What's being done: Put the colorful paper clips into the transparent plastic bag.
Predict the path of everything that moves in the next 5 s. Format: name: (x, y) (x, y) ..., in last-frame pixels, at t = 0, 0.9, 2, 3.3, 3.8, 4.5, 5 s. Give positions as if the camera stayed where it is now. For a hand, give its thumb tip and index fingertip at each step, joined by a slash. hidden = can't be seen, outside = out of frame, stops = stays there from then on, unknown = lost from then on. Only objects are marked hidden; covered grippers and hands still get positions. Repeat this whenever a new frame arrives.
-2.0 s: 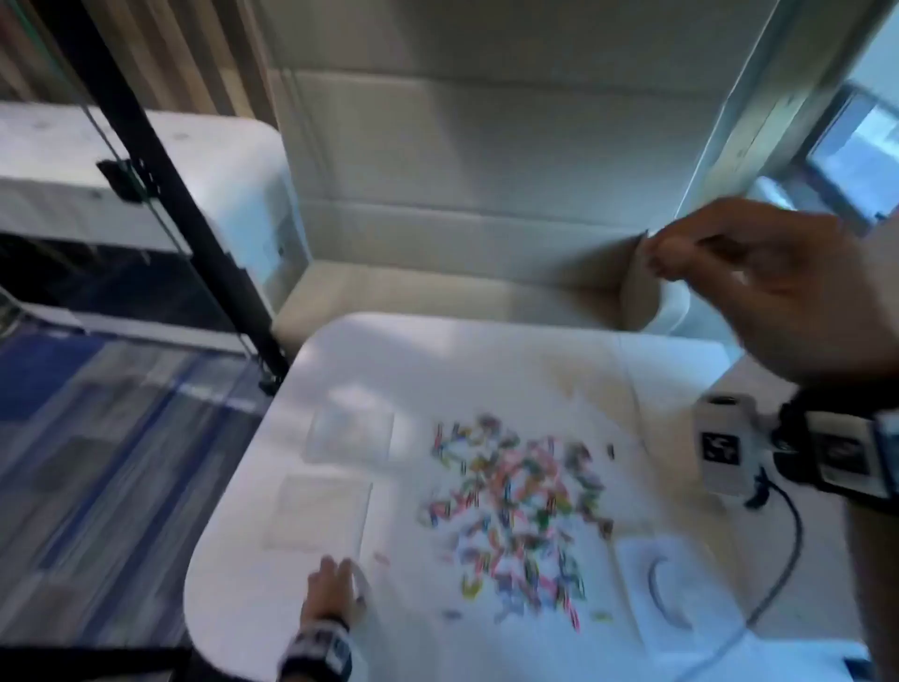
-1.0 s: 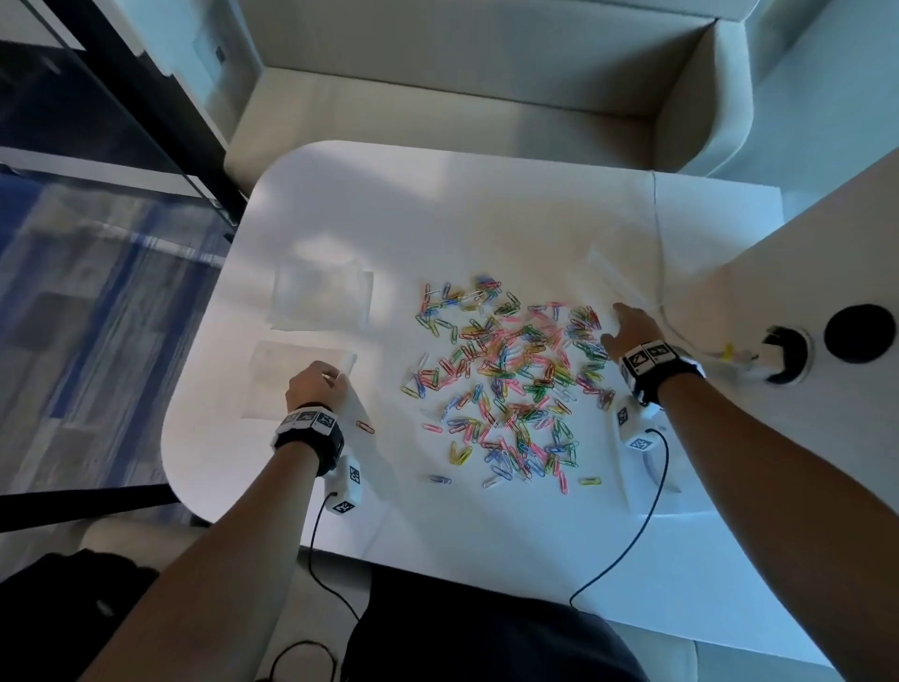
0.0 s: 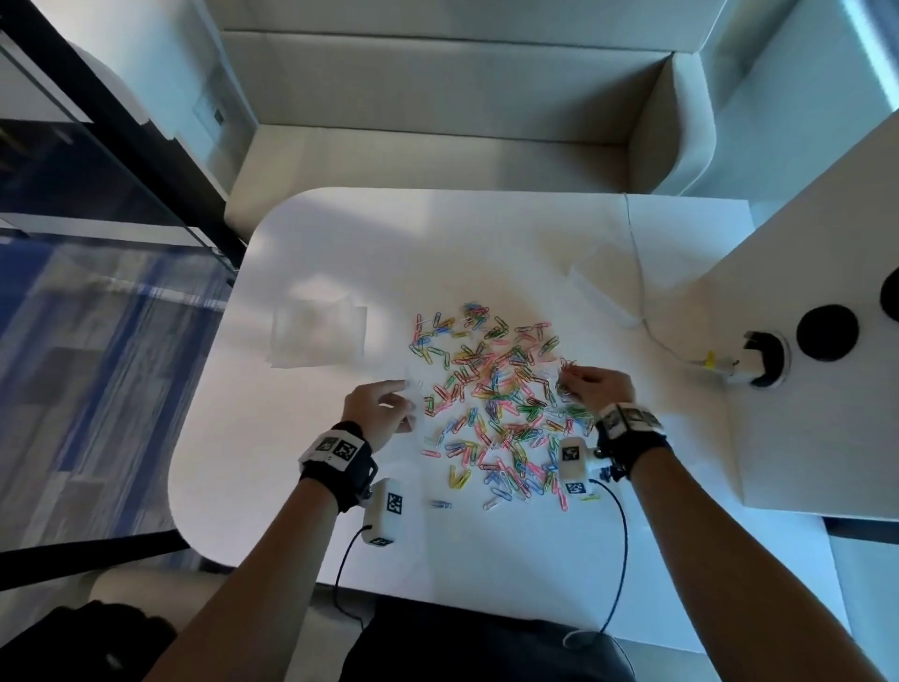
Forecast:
transparent plastic bag: (400, 408) (490, 405) (470, 403) (496, 399) (440, 391) (425, 397) (459, 387)
left hand: (405, 408)/(406, 389) (481, 391)/(492, 381) (451, 386)/(458, 372) (476, 380)/(485, 368) (421, 366)/(426, 350) (417, 376)/(425, 361) (448, 373)/(456, 361)
right hand: (562, 374)/(566, 369) (495, 415)/(486, 412) (529, 439)/(517, 409) (500, 388)/(492, 386) (528, 477)/(577, 412) (492, 401)/(493, 394) (512, 360)/(504, 352)

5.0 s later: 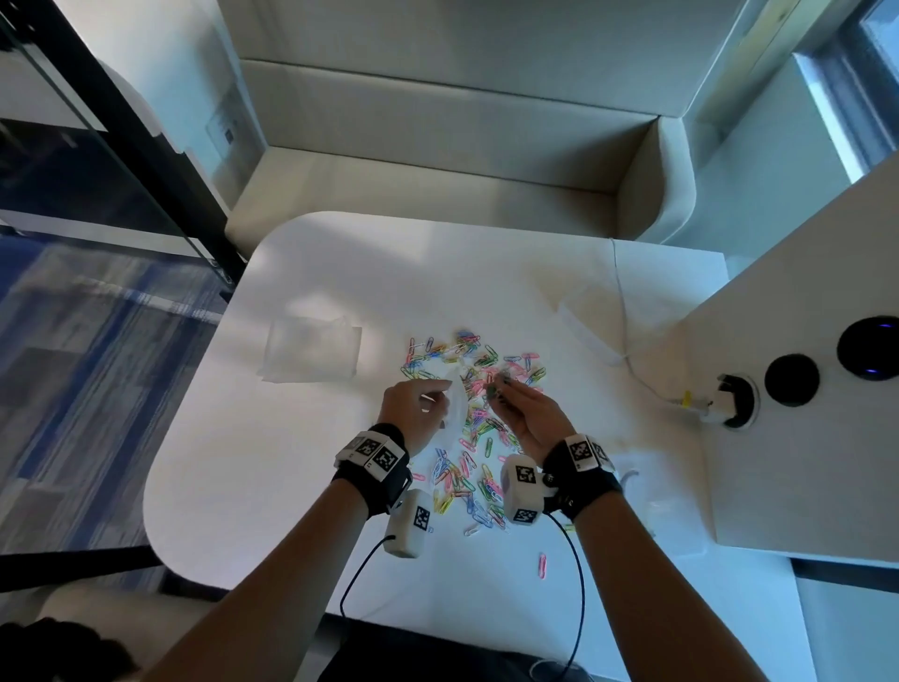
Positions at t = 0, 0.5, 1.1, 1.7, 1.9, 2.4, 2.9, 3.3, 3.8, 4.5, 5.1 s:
transparent plastic bag: (452, 409) (458, 416) (430, 408) (426, 407) (430, 406) (456, 408) (451, 411) (427, 398) (349, 387) (396, 406) (419, 409)
pile of colorful paper clips: (471, 429) (471, 429) (471, 429) (471, 429) (471, 429) (471, 429) (471, 429) (471, 429) (456, 429) (452, 446) (442, 441)
left hand: (439, 397)/(447, 386) (448, 400)/(460, 389) (418, 386)/(425, 373) (416, 389)/(420, 378) (421, 391)/(427, 379) (446, 394)/(453, 382) (438, 391)/(448, 380) (408, 377)/(422, 362) (332, 370)/(337, 353) (392, 404)/(401, 397) (414, 396)/(424, 393)
right hand: (501, 388)/(494, 379) (467, 409)/(455, 416) (523, 377)/(524, 359) (499, 414)/(487, 383) (510, 412)/(497, 401) (510, 378)/(505, 373) (464, 394)/(465, 389) (460, 399)/(450, 398) (458, 336)/(471, 316) (482, 406)/(467, 402) (504, 371)/(499, 367)

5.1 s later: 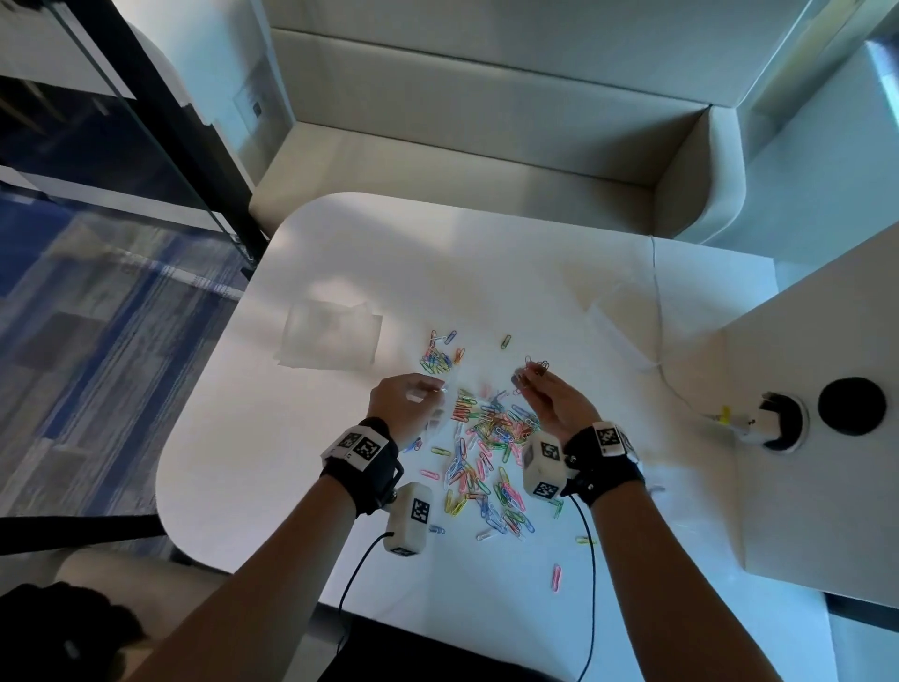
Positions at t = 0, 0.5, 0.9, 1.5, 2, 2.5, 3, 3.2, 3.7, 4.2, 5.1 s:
transparent plastic bag: (438, 408) (444, 402) (450, 413) (427, 412) (368, 401) (351, 403) (383, 410) (404, 400) (392, 404) (300, 406) (390, 408)
pile of colorful paper clips: (483, 447) (483, 447) (483, 447) (483, 447) (458, 446) (455, 456) (442, 433) (442, 433) (442, 433) (442, 433) (469, 461)
left hand: (434, 394)/(445, 391) (432, 391)/(438, 384) (450, 394)/(452, 389) (415, 387)/(422, 377) (352, 387)/(360, 376) (334, 386)/(341, 376) (373, 391)/(381, 381) (394, 384)/(400, 375) (384, 385)/(393, 376) (283, 394)/(292, 380) (377, 394)/(386, 384)
right hand: (530, 373)/(525, 368) (466, 388)/(461, 379) (465, 402)/(459, 390) (433, 393)/(428, 389) (458, 342)/(487, 322) (446, 401)/(427, 371) (474, 380)/(473, 373) (431, 368)/(427, 360) (409, 386)/(392, 377) (390, 362)/(401, 333) (438, 439)/(443, 383)

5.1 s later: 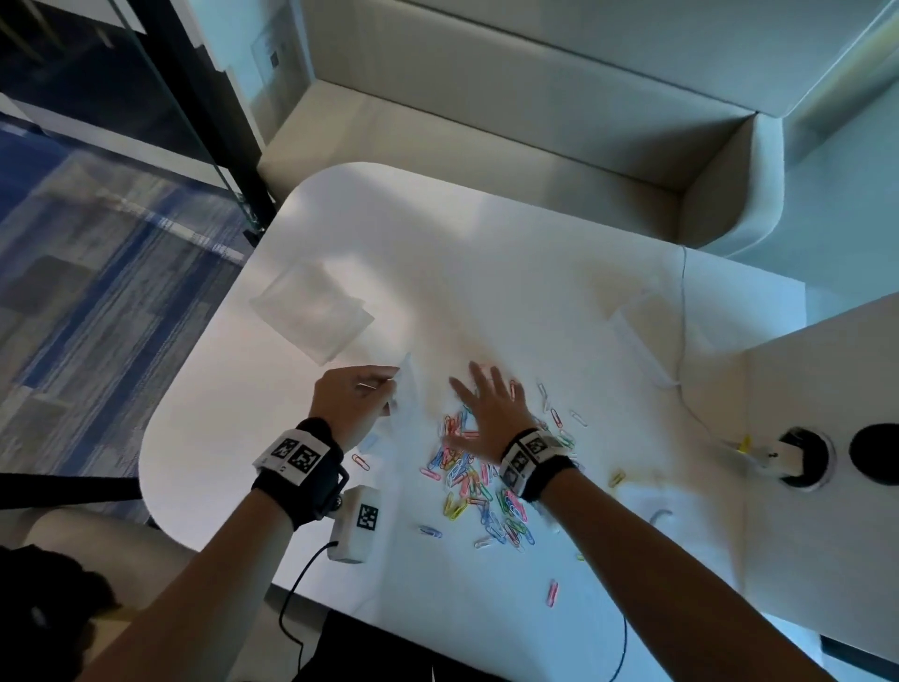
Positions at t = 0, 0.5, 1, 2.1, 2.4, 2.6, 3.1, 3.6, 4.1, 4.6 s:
transparent plastic bag: (399, 404) (433, 404) (505, 400) (473, 405) (466, 415) (469, 419) (477, 422) (499, 422) (493, 420) (457, 410)
pile of colorful paper clips: (485, 474) (488, 478) (524, 472) (524, 472) (512, 487) stops
left hand: (387, 387)/(397, 377) (425, 390)/(432, 381) (494, 386)/(504, 379) (462, 381)/(474, 391) (465, 390)/(471, 404) (469, 395)/(474, 416) (477, 401)/(476, 424) (501, 408)/(510, 412) (503, 399)/(504, 408) (455, 382)/(468, 400)
right hand: (444, 439)/(454, 380) (500, 433)/(479, 421) (540, 391)/(532, 381) (567, 408)/(589, 385) (493, 450)/(516, 402) (501, 468)/(501, 431) (544, 436)/(546, 428) (519, 430)/(510, 415) (508, 421)/(493, 404) (535, 393)/(551, 376)

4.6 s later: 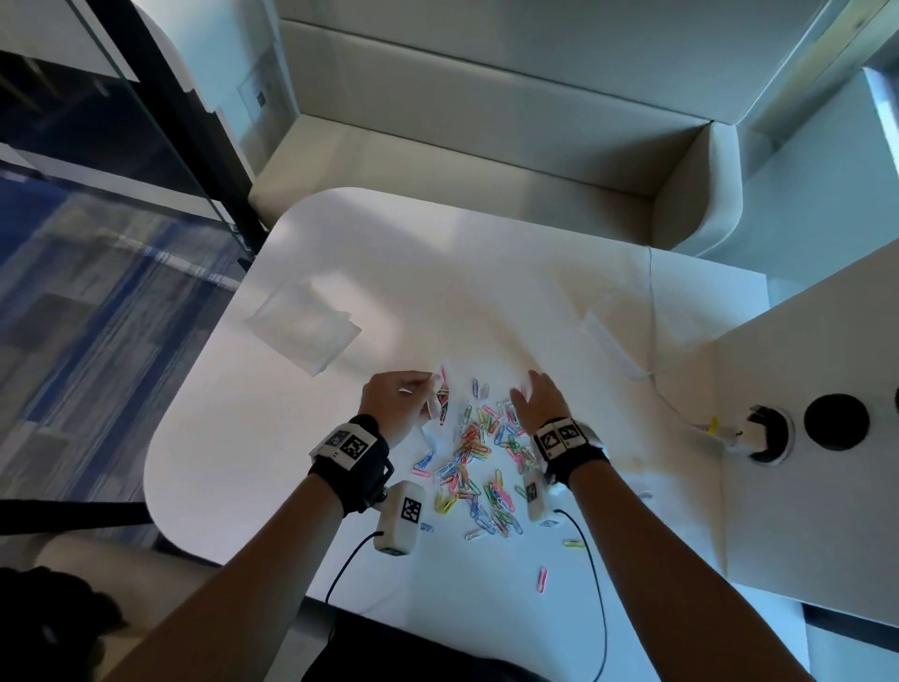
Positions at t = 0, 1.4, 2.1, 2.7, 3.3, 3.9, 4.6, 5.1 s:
transparent plastic bag: (437, 405) (476, 424) (460, 418) (467, 425) (482, 421) (475, 412) (450, 418) (457, 427)
pile of colorful paper clips: (478, 461) (478, 461) (496, 476) (482, 487) (489, 482) (489, 482) (466, 490) (477, 500)
left hand: (434, 380)/(446, 395) (477, 403)/(482, 415) (454, 397)/(467, 408) (465, 403)/(472, 414) (470, 403)/(482, 406) (467, 396)/(474, 397) (438, 397)/(445, 395) (444, 408)/(452, 407)
right hand: (515, 390)/(530, 374) (482, 412)/(482, 410) (518, 454)/(540, 428) (522, 487)/(504, 463) (534, 412)/(530, 403) (498, 406)/(479, 392) (465, 504)/(466, 447) (507, 471)/(490, 463)

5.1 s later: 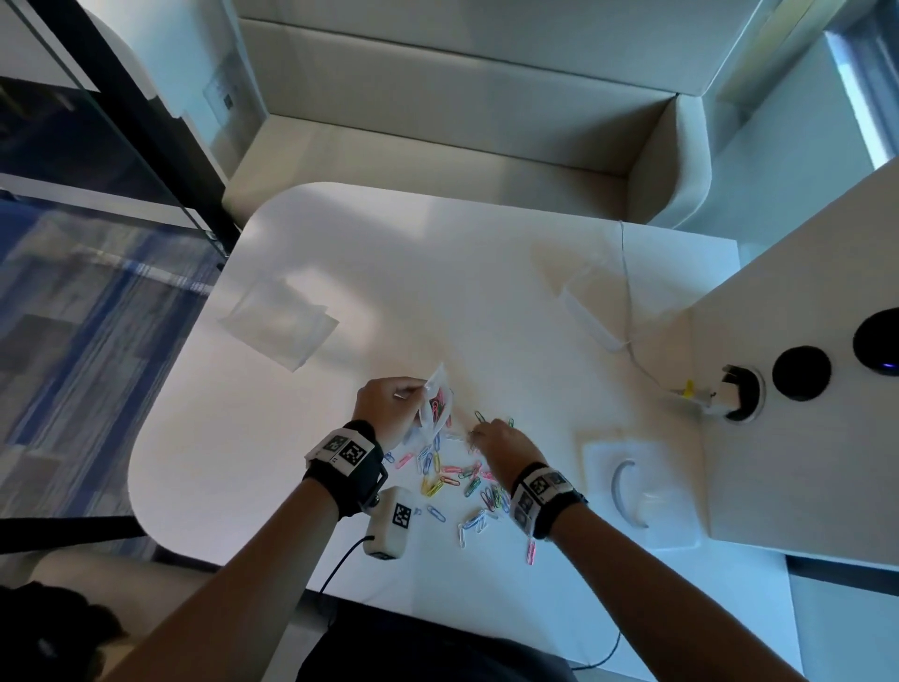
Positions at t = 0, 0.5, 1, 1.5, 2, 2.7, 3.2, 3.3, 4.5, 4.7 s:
transparent plastic bag: (435, 408) (438, 410) (437, 400) (384, 399) (392, 400) (417, 401) (433, 404) (433, 401) (327, 397) (338, 399)
pile of colorful paper clips: (464, 481) (457, 469) (457, 469) (456, 467) (461, 478) (458, 482) (458, 482) (458, 482) (498, 444) (488, 454)
left hand: (421, 390)/(430, 389) (437, 387)/(446, 396) (421, 378)/(435, 379) (367, 378)/(377, 374) (383, 380)/(391, 377) (410, 386)/(418, 390) (429, 386)/(440, 388) (428, 384)/(439, 388) (315, 372)/(325, 365) (334, 376)/(345, 372)
right hand: (491, 450)/(474, 443) (462, 379)/(456, 367) (482, 384)/(469, 370) (421, 431)/(445, 390) (482, 491)/(472, 452) (506, 455)/(486, 448) (440, 386)/(438, 383) (436, 389)/(432, 393) (433, 475)/(443, 428) (434, 448)/(430, 402)

